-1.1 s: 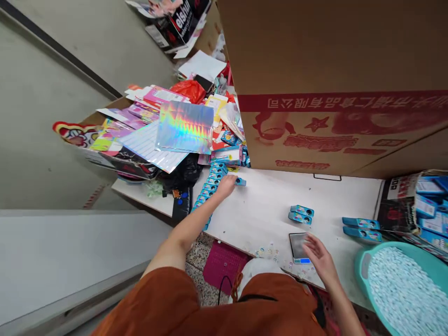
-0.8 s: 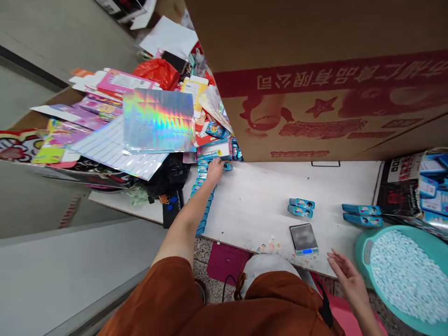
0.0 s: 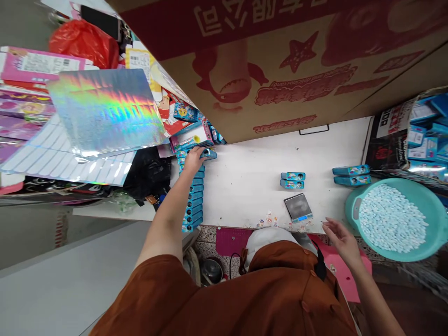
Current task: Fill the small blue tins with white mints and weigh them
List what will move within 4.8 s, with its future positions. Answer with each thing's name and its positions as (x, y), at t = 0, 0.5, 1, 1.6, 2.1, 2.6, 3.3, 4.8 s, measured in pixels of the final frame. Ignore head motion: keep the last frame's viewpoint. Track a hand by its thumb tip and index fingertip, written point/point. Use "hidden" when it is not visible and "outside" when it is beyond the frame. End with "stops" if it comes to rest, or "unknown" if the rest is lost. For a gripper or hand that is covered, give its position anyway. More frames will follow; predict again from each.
small blue mint tin: (292, 185) (292, 185) (291, 187) (300, 209) (301, 209) (301, 209) (307, 209) (399, 240)
left hand: (206, 157)/(207, 149) (272, 189)/(266, 175) (292, 193)/(288, 186) (303, 216)/(299, 208) (298, 233)/(288, 221) (296, 237)/(286, 227) (311, 216)/(309, 207) (402, 250)/(416, 243)
right hand: (325, 228)/(326, 219) (332, 233)/(330, 225) (376, 251)/(369, 241) (405, 254)/(396, 244) (402, 255)/(392, 246) (400, 252)/(391, 243) (403, 236)/(387, 229) outside/(444, 238)

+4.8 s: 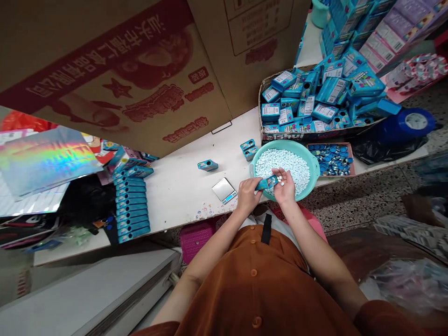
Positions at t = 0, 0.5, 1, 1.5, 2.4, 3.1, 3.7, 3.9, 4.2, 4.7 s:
small blue mint tin: (267, 184) (269, 186) (268, 184) (271, 185) (276, 179) (248, 186) (216, 189) stops
left hand: (261, 190)/(264, 180) (265, 192)/(267, 181) (266, 190)/(265, 179) (268, 192)/(268, 181) (276, 186)/(272, 176) (251, 191)/(244, 183) (219, 192)/(213, 188) (221, 200)/(209, 193) (221, 220)/(212, 215) (220, 231)/(215, 228)
right hand: (288, 169)/(281, 170) (291, 172)/(281, 173) (293, 171)/(282, 171) (296, 172)/(281, 171) (301, 169)/(285, 163) (284, 174)/(280, 171) (295, 183)/(292, 190) (295, 184)/(293, 191) (291, 183)/(289, 192) (290, 180)/(288, 188)

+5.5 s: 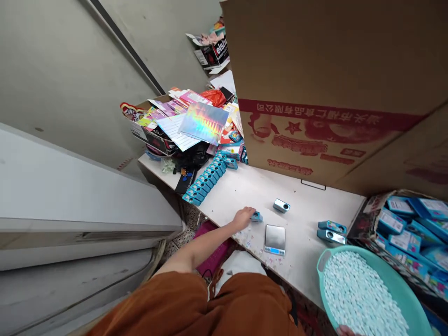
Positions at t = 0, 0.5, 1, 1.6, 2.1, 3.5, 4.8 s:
small blue mint tin: (255, 217) (230, 168) stops
small blue mint tin: (281, 205) (281, 205) (281, 205) (283, 208) (277, 235) stops
left hand: (251, 218)/(256, 214) (224, 170)/(229, 166) (226, 165)/(226, 158) (278, 209)/(283, 206) (274, 241)/(279, 233) (263, 257)/(258, 240) (255, 256)/(254, 244)

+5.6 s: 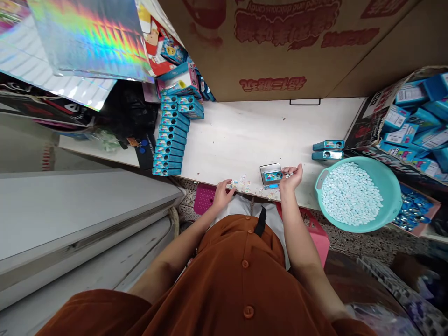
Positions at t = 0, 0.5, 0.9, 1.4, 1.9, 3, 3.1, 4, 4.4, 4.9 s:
left hand: (234, 188)/(233, 181) (233, 186)/(232, 180) (233, 185)/(233, 179) (236, 185)/(235, 180) (251, 193)/(250, 190) (258, 200)/(257, 197) (258, 200)/(257, 196) (251, 199)/(250, 197) (243, 196)/(242, 194) (234, 192)/(234, 190)
right hand: (303, 165)/(293, 175) (304, 166)/(291, 175) (304, 168)/(290, 175) (355, 203)/(334, 203) (335, 201)/(336, 201) (363, 202)/(359, 203) (362, 201)/(359, 201) (316, 171)/(313, 174) (310, 165)/(299, 167) (303, 166)/(288, 169)

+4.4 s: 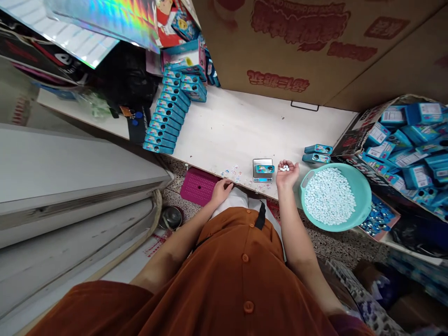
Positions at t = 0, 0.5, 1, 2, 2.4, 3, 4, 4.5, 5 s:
small blue mint tin: (264, 169) (264, 169) (264, 169) (264, 169) (264, 169) (315, 191) (255, 168) (198, 115) (194, 101)
left hand: (232, 184)/(232, 182) (224, 180)/(224, 178) (221, 177)/(221, 175) (231, 182)/(231, 178) (263, 176)/(262, 161) (315, 197)/(327, 189) (262, 176)/(258, 167) (191, 116)/(194, 109) (185, 98)/(185, 90)
right hand: (299, 163)/(289, 164) (292, 163)/(278, 164) (292, 165)/(275, 164) (312, 192)/(314, 192) (316, 200)/(316, 197) (338, 207)/(329, 202) (338, 216)/(332, 212) unknown

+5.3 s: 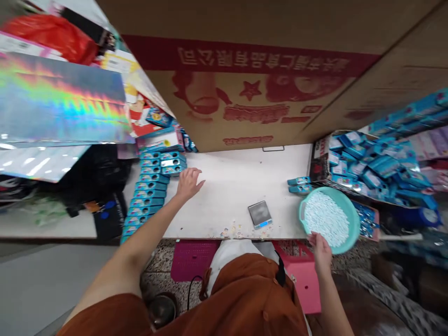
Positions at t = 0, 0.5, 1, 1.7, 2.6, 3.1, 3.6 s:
small blue mint tin: (300, 189) (301, 188) (286, 193) (280, 202) (262, 213) stops
left hand: (204, 180)/(202, 173) (298, 196)/(301, 190) (292, 204)/(288, 202) (282, 205)/(283, 201) (263, 226)/(257, 211) (257, 247)/(249, 236) (258, 247)/(251, 236)
right hand: (318, 235)/(313, 234) (338, 249)/(329, 245) (349, 244)/(339, 242) (347, 246)/(336, 244) (344, 241)/(334, 239) stops

